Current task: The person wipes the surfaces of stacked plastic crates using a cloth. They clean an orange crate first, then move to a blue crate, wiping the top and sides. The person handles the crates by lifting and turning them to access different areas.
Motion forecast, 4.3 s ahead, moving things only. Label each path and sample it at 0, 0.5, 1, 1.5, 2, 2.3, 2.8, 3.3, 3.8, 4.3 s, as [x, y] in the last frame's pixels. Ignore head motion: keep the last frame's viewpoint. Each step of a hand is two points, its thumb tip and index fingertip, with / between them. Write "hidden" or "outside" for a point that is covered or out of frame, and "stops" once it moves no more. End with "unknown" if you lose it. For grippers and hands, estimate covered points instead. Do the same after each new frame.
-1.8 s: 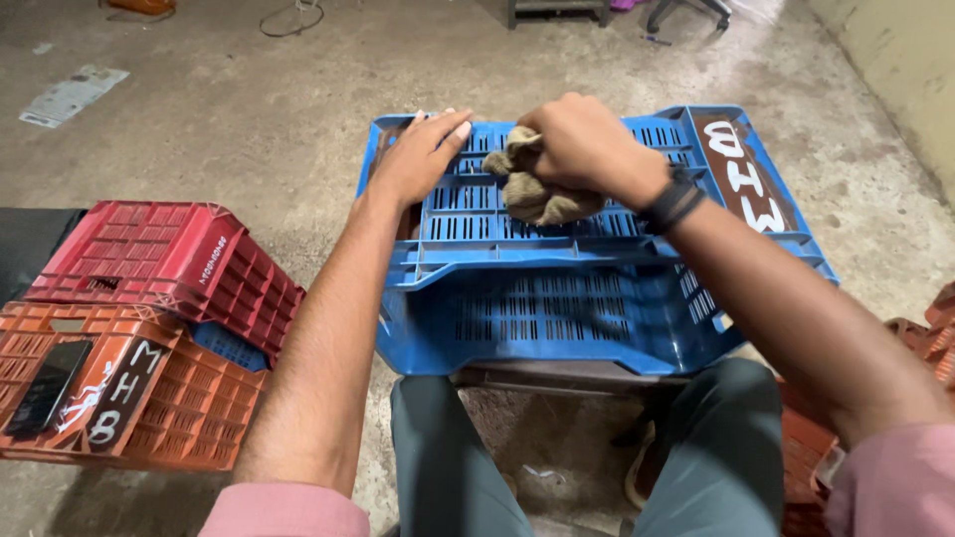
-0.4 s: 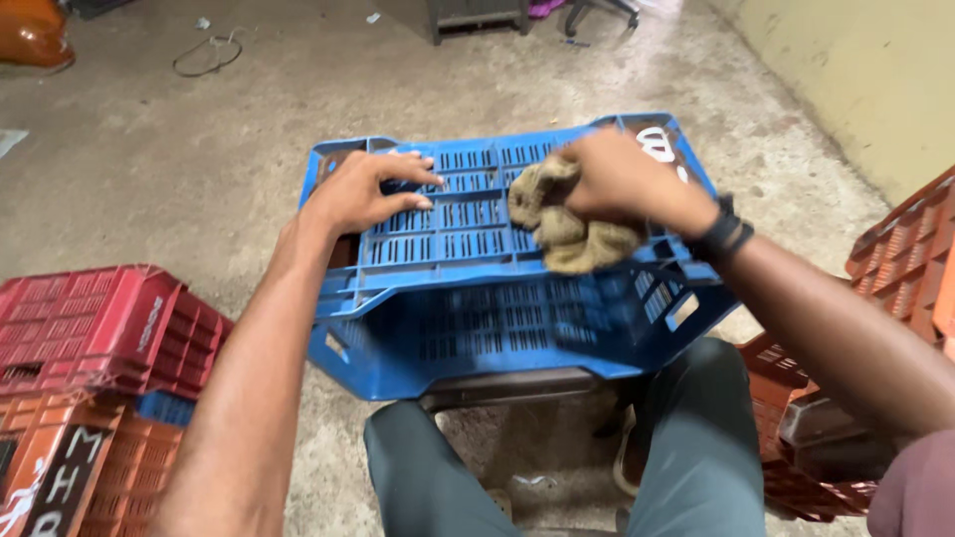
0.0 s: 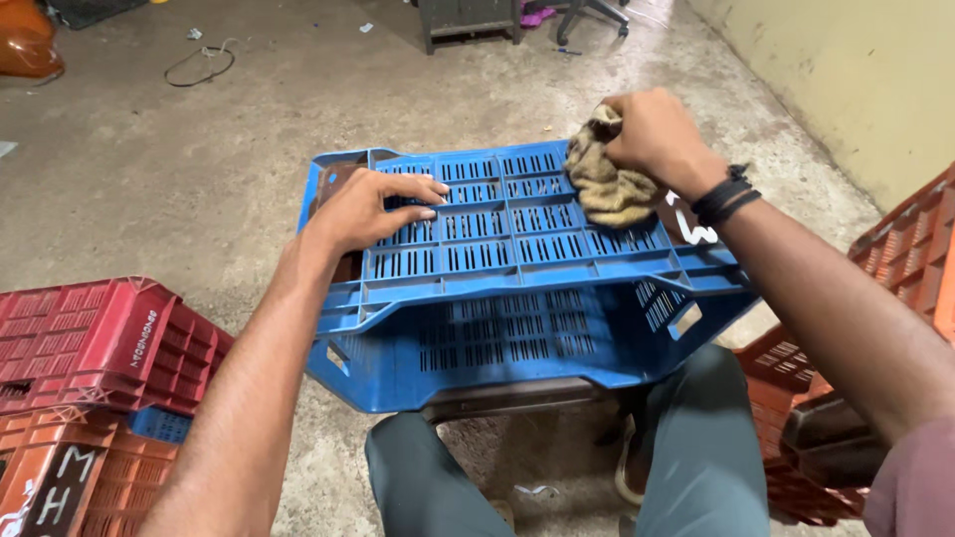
blue plastic crate: [522, 272] [522, 272] [522, 272] [522, 272] [522, 272] [522, 272] [522, 272] [524, 282] [520, 281] [517, 290]
dirty khaki cloth: [609, 176] [615, 212] [641, 184] [482, 186] [587, 286] [700, 353] [711, 392] [691, 367] [728, 286] [718, 273]
left hand: [428, 220]/[438, 201] [428, 216]/[439, 198] [434, 221]/[443, 205] [393, 145]/[406, 141] [405, 166]/[404, 155] [401, 157]/[401, 130] [291, 404]/[289, 378] [314, 378]/[330, 369] [291, 275]/[315, 279] [306, 261]/[336, 270]
right hand: [612, 141]/[602, 115] [617, 207]/[603, 174] [638, 143]/[634, 117] [449, 193]/[444, 183] [595, 324]/[559, 289] [710, 379]/[707, 329] [723, 358]/[745, 308] [692, 329]/[703, 312] [732, 237]/[723, 230] [737, 219]/[726, 220]

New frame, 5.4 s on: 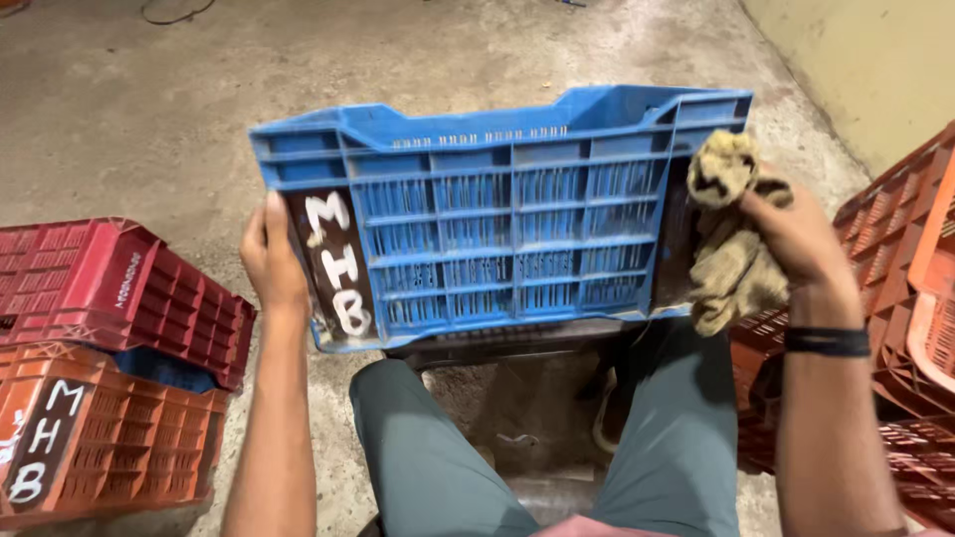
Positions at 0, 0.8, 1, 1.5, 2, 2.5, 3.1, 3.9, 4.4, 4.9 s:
blue plastic crate: [504, 224] [519, 183] [521, 183] [536, 186] [527, 165] stops
dirty khaki cloth: [734, 239] [740, 136] [738, 121] [814, 76] [719, 126] [688, 125] [714, 146] [739, 164] [684, 112] [715, 132]
left hand: [270, 204]/[292, 201] [309, 102]/[321, 133] [325, 99]/[308, 136] [361, 66]/[329, 65] [517, 55]/[497, 46] [572, 80]/[543, 65] [578, 76]/[558, 66] [573, 69]/[555, 56] [564, 73]/[548, 59] [561, 70]/[543, 58]
right hand: [734, 192]/[725, 180] [734, 83]/[735, 107] [754, 67]/[748, 83] outside [704, 104]/[702, 70] [667, 86]/[654, 61] [721, 122]/[698, 98] [742, 184]/[700, 171] [677, 72]/[662, 54] [718, 125]/[680, 110]

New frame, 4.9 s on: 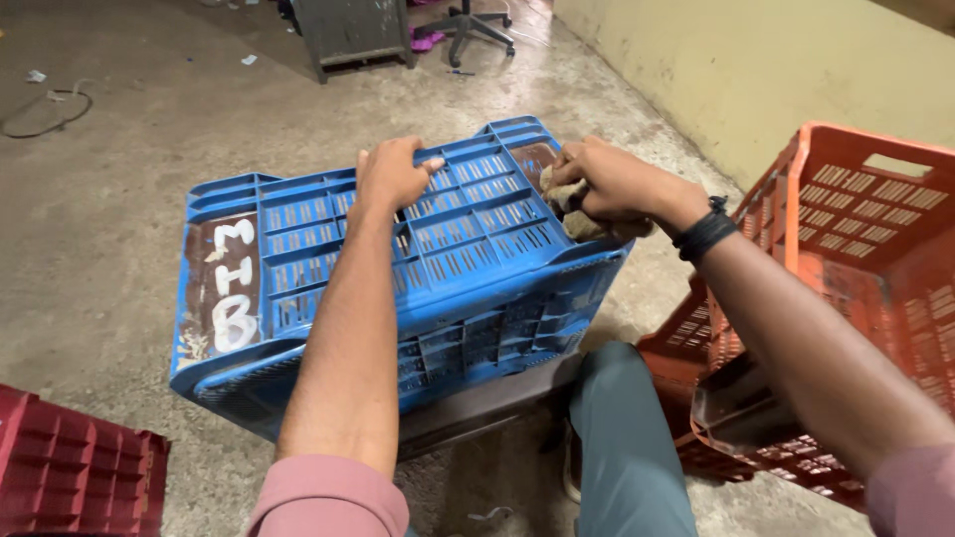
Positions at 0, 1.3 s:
dirty khaki cloth: [585, 206] [585, 171]
right hand: [586, 199]/[551, 190] [604, 143]/[602, 134]

